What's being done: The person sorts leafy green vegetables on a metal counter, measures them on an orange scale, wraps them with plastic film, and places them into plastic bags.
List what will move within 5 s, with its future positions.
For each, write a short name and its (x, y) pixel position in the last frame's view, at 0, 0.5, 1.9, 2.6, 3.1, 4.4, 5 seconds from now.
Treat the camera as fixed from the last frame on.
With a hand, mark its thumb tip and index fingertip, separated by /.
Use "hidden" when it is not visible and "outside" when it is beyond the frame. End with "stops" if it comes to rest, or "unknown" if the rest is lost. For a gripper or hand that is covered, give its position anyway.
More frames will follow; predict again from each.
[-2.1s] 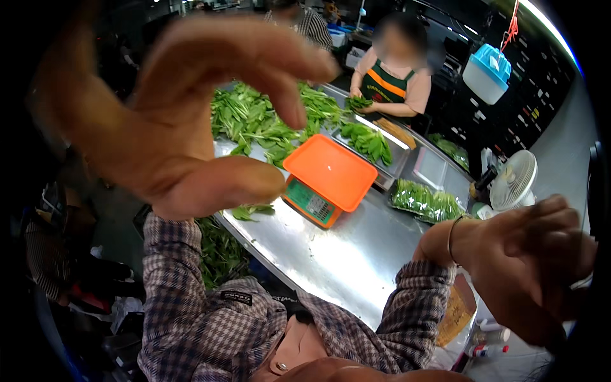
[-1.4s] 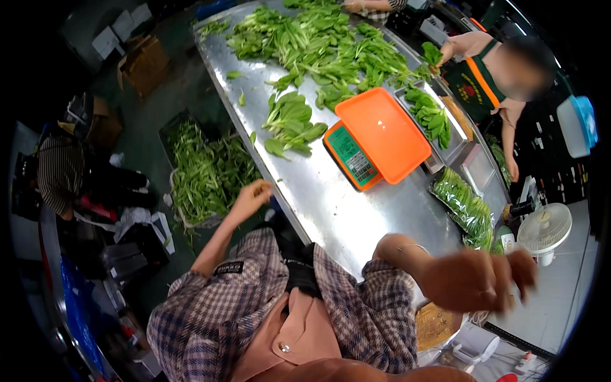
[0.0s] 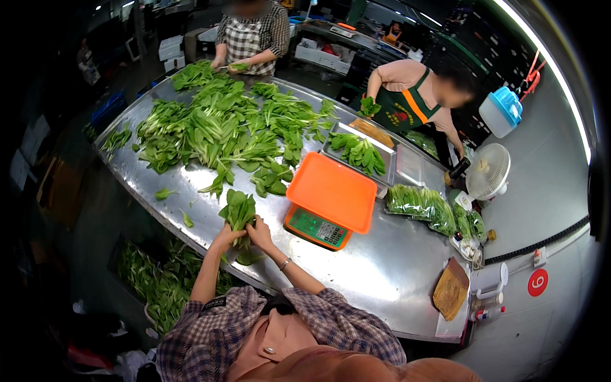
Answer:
bunch of leafy greens: (238, 211) (220, 218) (279, 199) (322, 189) (349, 172) (330, 190) (330, 190)
bunch of leafy greens: hidden hidden hidden hidden hidden (199, 135) (226, 184)
left hand: (244, 232)/(237, 215) (239, 230)/(236, 219) (273, 212)/(272, 199) (308, 207)/(305, 195) (341, 193)/(337, 187) (195, 205)/(189, 200) (203, 206)/(204, 204)
right hand: (246, 224)/(251, 216) (246, 219)/(251, 211) (292, 216)/(290, 212) (321, 213)/(320, 211) (338, 203)/(340, 202) (206, 145)/(218, 127) (244, 184)/(241, 189)

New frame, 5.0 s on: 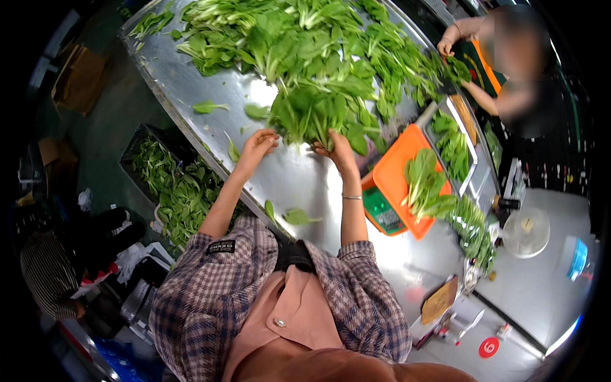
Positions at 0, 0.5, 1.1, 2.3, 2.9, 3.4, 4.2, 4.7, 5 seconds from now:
bunch of leafy greens: (308, 115) (326, 136) (296, 130) (295, 132) (185, 130) (263, 159) (231, 145) (246, 135) (204, 144)
left hand: (272, 138)/(273, 131) (304, 162)/(307, 157) (299, 157)/(308, 148) (301, 158)/(306, 150) (208, 140)/(207, 132) (276, 181)/(278, 174) (253, 156)/(257, 153) (269, 154)/(268, 143) (228, 149)/(233, 141)
right hand: (334, 126)/(325, 127) (324, 161)/(331, 151) (302, 167)/(303, 163) (313, 166)/(307, 160) (284, 185)/(301, 188) (291, 172)/(292, 172) (292, 133)/(301, 135) (287, 153)/(290, 149) (262, 165)/(267, 160)

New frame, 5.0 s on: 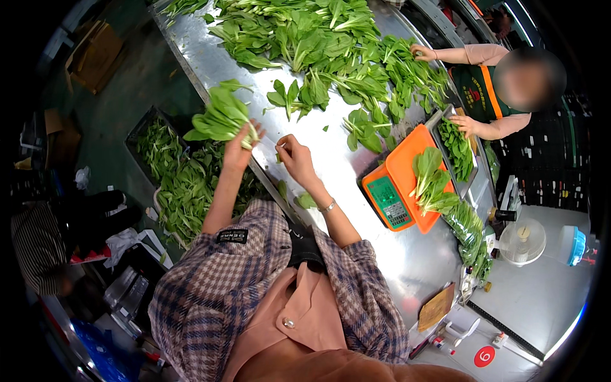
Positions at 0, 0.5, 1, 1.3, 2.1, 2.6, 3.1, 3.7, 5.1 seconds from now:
bunch of leafy greens: (223, 118) (239, 119) (256, 119) (242, 114) (236, 119) (242, 119) (270, 107) (228, 101) (265, 117)
loose green leaves: (367, 130) (367, 130) (373, 128) (363, 123) (338, 143) (329, 148) stops
left hand: (247, 126)/(251, 121) (264, 127)/(270, 120) (274, 137)/(278, 130) (262, 133)/(269, 124) (256, 136)/(262, 129) (268, 137)/(272, 129) (292, 125)/(293, 117) (256, 107)/(258, 103) (287, 132)/(292, 125)
right hand: (279, 144)/(283, 141) (289, 127)/(290, 128) (350, 132)/(359, 129) (338, 133)/(336, 133) (326, 141)/(327, 136) (355, 107)/(341, 105) (301, 130)/(305, 119) (319, 133)/(313, 134) (352, 113)/(349, 113)

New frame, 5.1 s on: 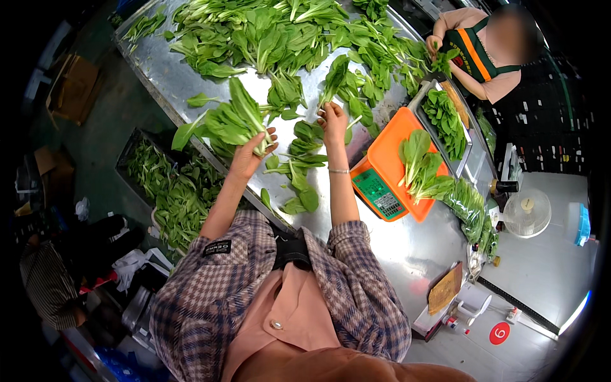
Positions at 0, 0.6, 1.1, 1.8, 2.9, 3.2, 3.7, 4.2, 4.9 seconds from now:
bunch of leafy greens: (237, 122) (225, 118) (234, 117) (219, 128) (240, 116) (298, 107) (384, 112) (403, 135) (398, 137)
left hand: (261, 134)/(265, 126) (249, 130)/(248, 124) (254, 128)/(258, 121) (240, 140)/(242, 133) (260, 134)/(263, 127) (304, 130)/(301, 120) (389, 146)/(389, 138) (404, 155)/(394, 152) (386, 138)/(366, 135)
right hand: (327, 103)/(324, 103) (307, 97)/(315, 101) (292, 122)/(292, 122) (299, 139)/(303, 138) (334, 95)/(328, 97) (316, 131)/(316, 128) (413, 181)/(420, 186) (407, 149)/(420, 149) (407, 170)/(429, 170)

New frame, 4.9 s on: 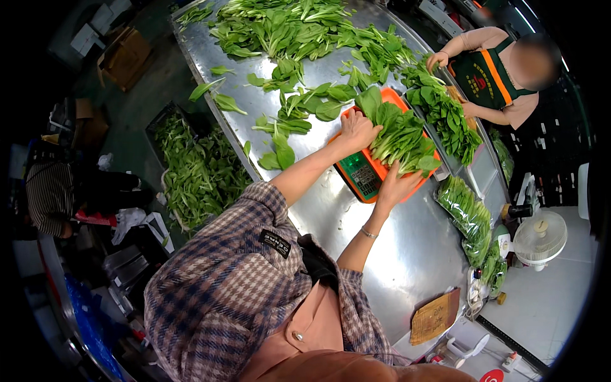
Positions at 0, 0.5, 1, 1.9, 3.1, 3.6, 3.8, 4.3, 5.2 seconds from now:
bunch of broad green leaves: hidden hidden (284, 37) (247, 77) (234, 68) (240, 84) (218, 87) (244, 75) (204, 75)
loose green leaves: (289, 122) (289, 122) (272, 119) (265, 117) stops
left hand: (380, 129)/(362, 125) (305, 82)/(299, 67) (270, 132)/(275, 120) (255, 90)/(259, 88) (251, 74)/(257, 73) (254, 88)/(260, 88) (237, 93)/(242, 92) (258, 84)/(266, 83) (221, 83)/(224, 81)
right hand: (397, 161)/(424, 168) (314, 124)/(326, 113) (277, 53)/(289, 58) (272, 91)/(276, 92) (294, 67)/(304, 62) (289, 63)/(298, 64) (300, 76)/(304, 77) (307, 84)/(300, 84) (276, 67)/(275, 73)

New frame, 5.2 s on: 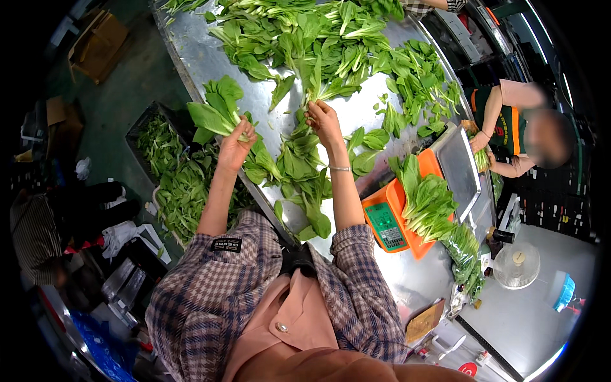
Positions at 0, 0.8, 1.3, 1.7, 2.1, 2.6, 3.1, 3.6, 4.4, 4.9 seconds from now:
bunch of broad green leaves: (219, 109) (248, 110) (254, 120) (227, 147) (264, 160) (269, 143) (313, 162) (323, 156) (436, 194) (443, 216)
loose green leaves: (302, 172) (302, 172) (302, 172) (311, 165) (324, 190) stops
left hand: (243, 122)/(246, 119) (272, 127)/(274, 126) (277, 137)/(279, 132) (249, 161)/(254, 152) (284, 180)/(287, 171) (298, 171)/(297, 159) (328, 187)/(327, 172) (342, 181)/(343, 170) (431, 213)/(425, 205) (435, 233)/(427, 225)
right hand: (311, 102)/(308, 108) (338, 106)/(337, 108) (301, 154)/(306, 143) (325, 151)/(335, 140) (347, 133)/(347, 125) (350, 155)/(346, 150) (342, 186)/(344, 180) (362, 232)/(361, 226) (431, 207)/(432, 210) (442, 233)/(437, 234)

